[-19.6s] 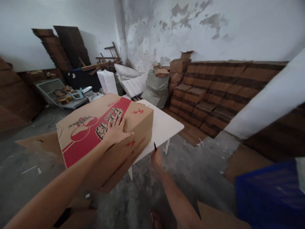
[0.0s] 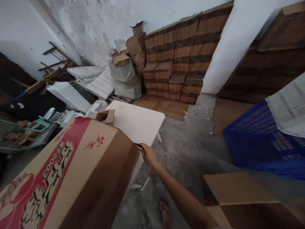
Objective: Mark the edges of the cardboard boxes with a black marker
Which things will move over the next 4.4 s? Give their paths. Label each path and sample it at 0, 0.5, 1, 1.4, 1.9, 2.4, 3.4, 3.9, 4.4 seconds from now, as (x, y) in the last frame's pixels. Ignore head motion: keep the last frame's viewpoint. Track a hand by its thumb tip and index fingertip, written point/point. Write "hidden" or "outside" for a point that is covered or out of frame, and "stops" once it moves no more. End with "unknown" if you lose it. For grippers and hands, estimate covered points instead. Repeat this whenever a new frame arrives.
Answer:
cardboard box with red print: hidden hidden (61, 195) (44, 210) (44, 212) (46, 207) outside (31, 226) (37, 218)
black marker: (139, 146) (143, 146) (136, 140) (128, 165) (135, 136) (130, 148) outside outside outside
right hand: (140, 147)/(138, 145) (144, 148)/(143, 149) (132, 145)/(131, 149) (124, 176)/(121, 181) (129, 140)/(129, 146) (126, 154)/(126, 160) outside outside outside

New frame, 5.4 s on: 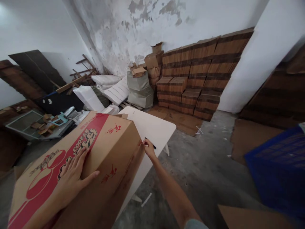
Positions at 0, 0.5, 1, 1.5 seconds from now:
cardboard box with red print: (81, 172) (80, 170) (78, 166) (79, 167)
left hand: (94, 169)/(87, 148) (86, 173)/(82, 151) (111, 152)/(95, 138) (108, 156)/(91, 141)
right hand: (143, 145)/(143, 144) (140, 151)/(140, 149) (133, 160)/(135, 159) (130, 181)/(128, 180)

